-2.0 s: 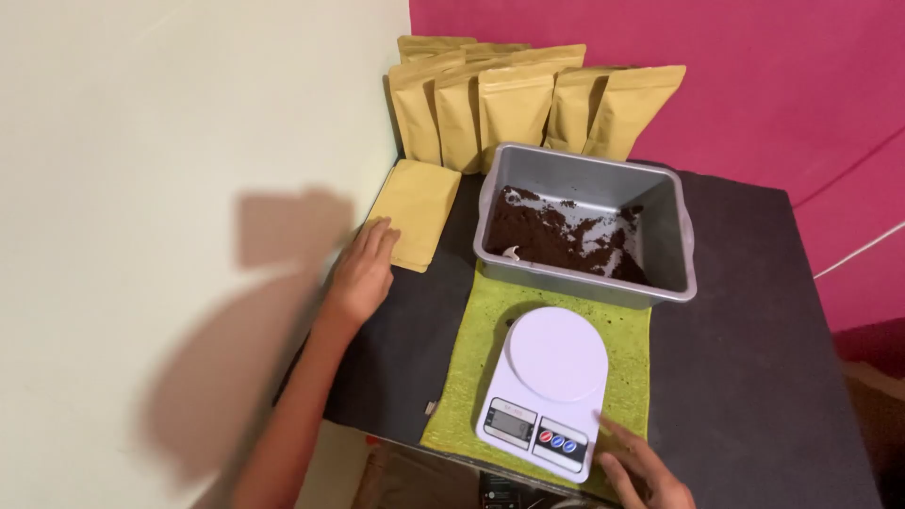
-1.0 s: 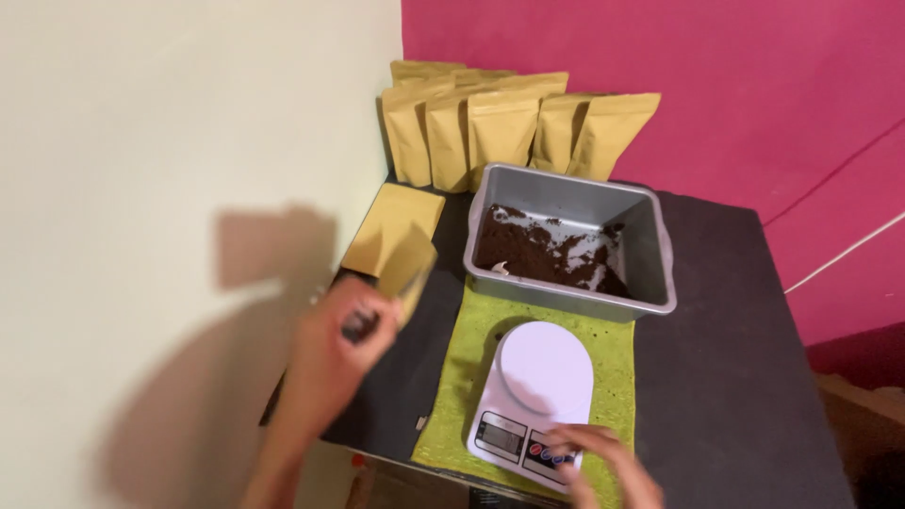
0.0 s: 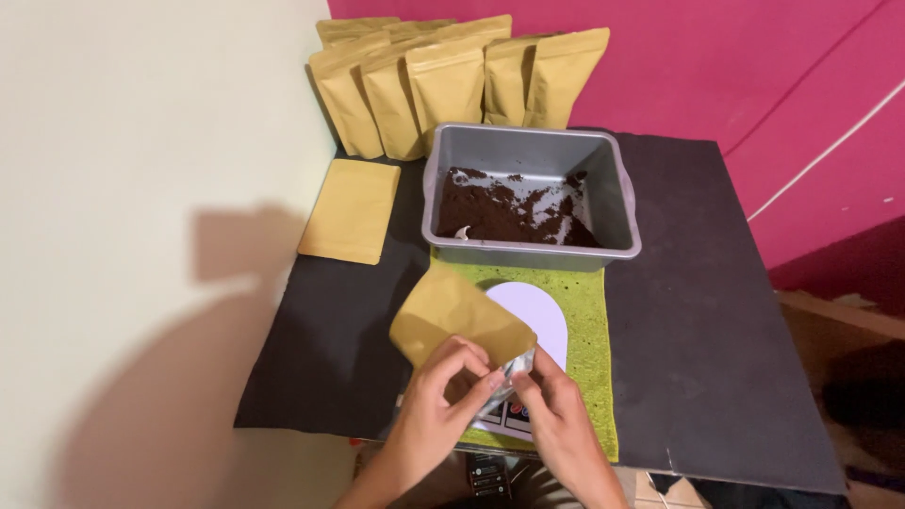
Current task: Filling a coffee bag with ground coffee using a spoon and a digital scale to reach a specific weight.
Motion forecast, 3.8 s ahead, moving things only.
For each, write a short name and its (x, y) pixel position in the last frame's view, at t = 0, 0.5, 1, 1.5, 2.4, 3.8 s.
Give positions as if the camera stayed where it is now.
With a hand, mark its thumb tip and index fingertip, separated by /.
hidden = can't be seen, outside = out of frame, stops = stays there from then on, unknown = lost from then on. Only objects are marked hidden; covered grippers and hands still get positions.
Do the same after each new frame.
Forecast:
kraft paper coffee pouch: (460, 328) (454, 316) (482, 349) (490, 350) (502, 339) (507, 345)
left hand: (498, 374)/(482, 386) (466, 359)/(463, 375) (416, 325)/(401, 315) (421, 335)/(416, 314) (410, 340)/(407, 351) (430, 345)/(424, 359)
right hand: (514, 368)/(492, 340) (506, 372)/(505, 398) (554, 363)/(540, 345) (567, 357)/(582, 358) (580, 364)/(579, 375) (593, 353)/(586, 372)

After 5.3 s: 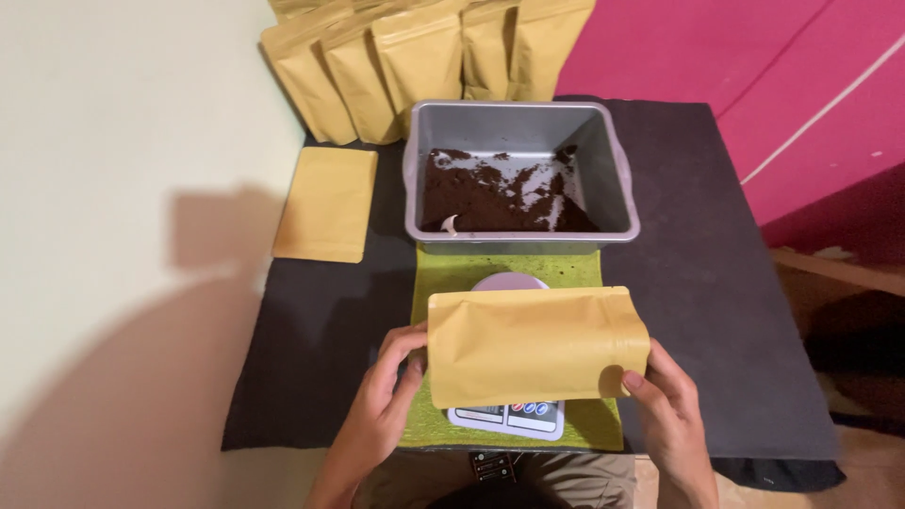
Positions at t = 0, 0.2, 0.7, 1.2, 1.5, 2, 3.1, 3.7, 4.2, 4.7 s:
kraft paper coffee pouch: (534, 346) (539, 351) (533, 351) (535, 346) (530, 330) (506, 391) (525, 298) (533, 299) (533, 299) (537, 291)
white plastic spoon: (450, 223) (450, 223) (450, 223) (450, 223) (450, 223) (450, 223) (450, 223) (448, 219) (446, 215) (504, 189)
left hand: (417, 360)/(441, 340) (437, 377)/(444, 331) (437, 358)/(437, 360) (431, 352)/(425, 371) (509, 437)/(425, 344) (517, 387)/(451, 325) (550, 392)/(500, 249) (499, 439)/(453, 352) (504, 393)/(468, 329) (546, 362)/(484, 229)
right hand: (630, 371)/(611, 333) (632, 373)/(612, 342) (626, 356)/(603, 343) (625, 354)/(613, 382) (589, 377)/(622, 387) (520, 438)/(569, 428) (598, 246)/(592, 218) (435, 239)/(444, 244) (455, 229)/(442, 232) (550, 182)/(529, 190)

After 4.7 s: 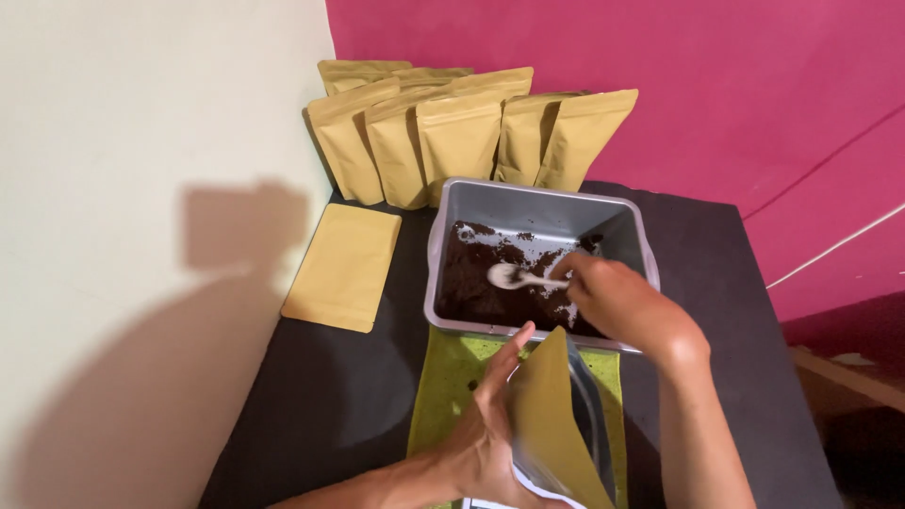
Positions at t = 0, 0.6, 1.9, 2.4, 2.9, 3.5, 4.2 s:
kraft paper coffee pouch: (563, 421) (548, 409) (554, 412) (551, 410) stops
white plastic spoon: (529, 279) (504, 270) (550, 259) (541, 282) (535, 302) (515, 283) (548, 284)
left hand: outside/(513, 349) (536, 484)/(529, 333) (532, 488)/(524, 346) (537, 489)/(522, 349) (540, 487)/(524, 350) (540, 493)/(523, 355) (545, 495)/(523, 356)
right hand: (580, 284)/(556, 286) (531, 276)/(518, 270) (594, 265)/(576, 259) (597, 288)/(572, 283) (564, 289)/(549, 304) (541, 274)/(526, 278) (588, 261)/(576, 270)

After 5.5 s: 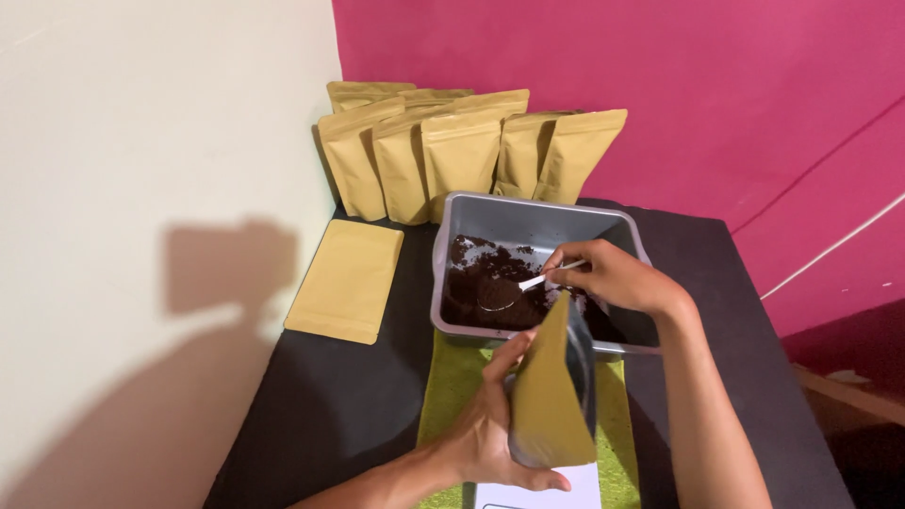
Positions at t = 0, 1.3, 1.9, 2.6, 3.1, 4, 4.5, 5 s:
kraft paper coffee pouch: (552, 389) (569, 388) (564, 362) (561, 364) (566, 367) (573, 386) stops
white plastic spoon: (530, 283) (596, 251) (637, 258) (654, 315) (628, 331) (508, 283) (500, 294) (499, 299)
left hand: (561, 487)/(520, 340) (594, 471)/(530, 320) (585, 428)/(530, 300) (586, 420)/(548, 292) (587, 440)/(549, 293) (571, 472)/(542, 327) stops
right hand: (546, 273)/(546, 286) (624, 248)/(616, 256) (682, 264)/(671, 263) (695, 317)/(680, 312) (688, 338)/(680, 320) (522, 277)/(523, 285) (519, 288)/(517, 290) (515, 291)/(512, 297)

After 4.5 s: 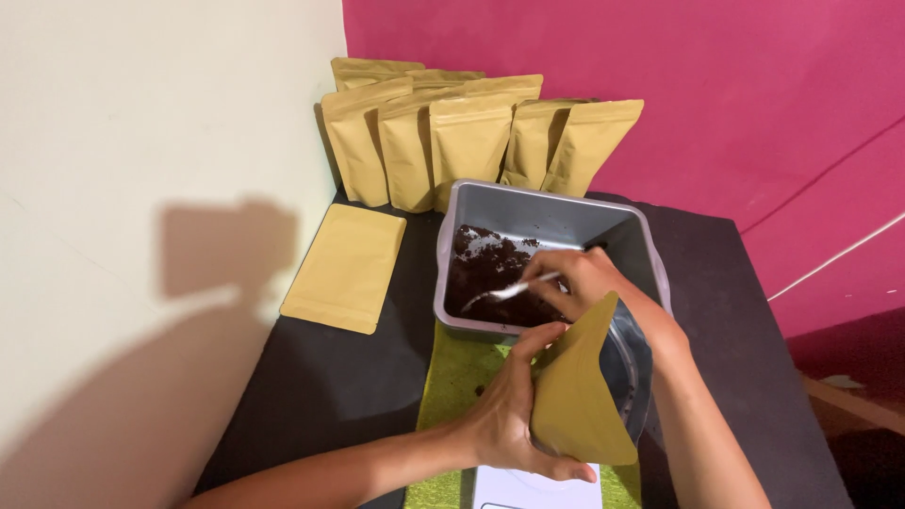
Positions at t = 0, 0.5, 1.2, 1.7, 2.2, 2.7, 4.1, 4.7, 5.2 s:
white plastic spoon: (509, 291) (507, 296) (551, 271) (605, 255) (660, 264) (708, 313) (622, 256) (620, 299) (575, 328)
left hand: (585, 477)/(557, 328) (586, 479)/(558, 331) (604, 488)/(559, 329) (604, 463)/(560, 323) (603, 460)/(566, 325) (603, 455)/(565, 324) (544, 457)/(551, 326) (550, 482)/(576, 366) (533, 467)/(570, 361)
right hand: (529, 286)/(526, 288) (524, 288)/(520, 294) (567, 275)/(559, 272) (648, 266)/(631, 257) (702, 277)/(689, 270) (755, 325)/(746, 311) (665, 255)/(635, 248) (654, 290)/(655, 308) (592, 314)/(583, 323)

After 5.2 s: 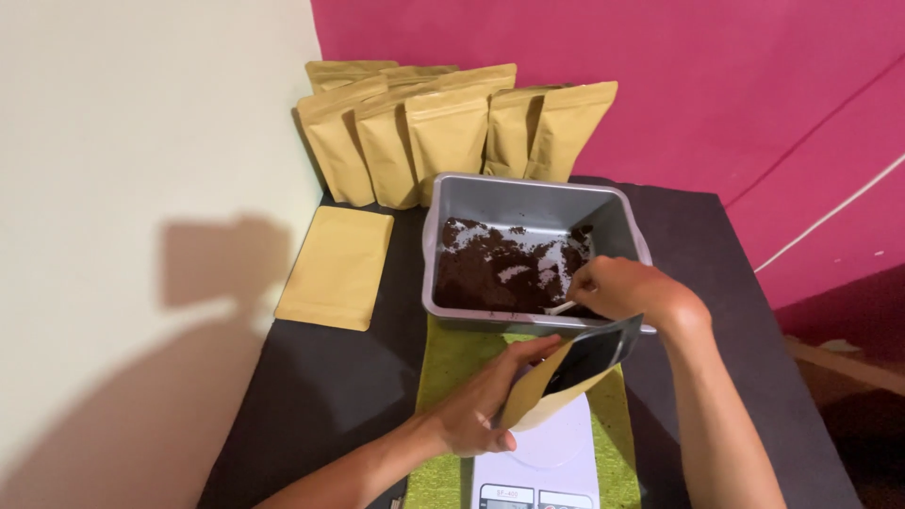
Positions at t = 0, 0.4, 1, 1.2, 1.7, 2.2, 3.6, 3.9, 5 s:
white plastic spoon: (561, 307) (513, 256) (499, 263) (513, 240) (510, 283) (526, 266) (596, 245) (590, 242) (662, 273)
left hand: (514, 435)/(553, 337) (513, 429)/(555, 334) (512, 425)/(557, 336) (510, 427)/(556, 336) (513, 429)/(558, 339) (515, 437)/(561, 338) (550, 443)/(573, 346) stops
right hand: (576, 292)/(570, 302) (529, 257)/(529, 256) (519, 265)/(512, 263) (542, 240)/(541, 237) (526, 273)/(524, 276) (540, 260)/(535, 261) (625, 246)/(613, 246) (617, 241)/(605, 245) (700, 275)/(689, 262)

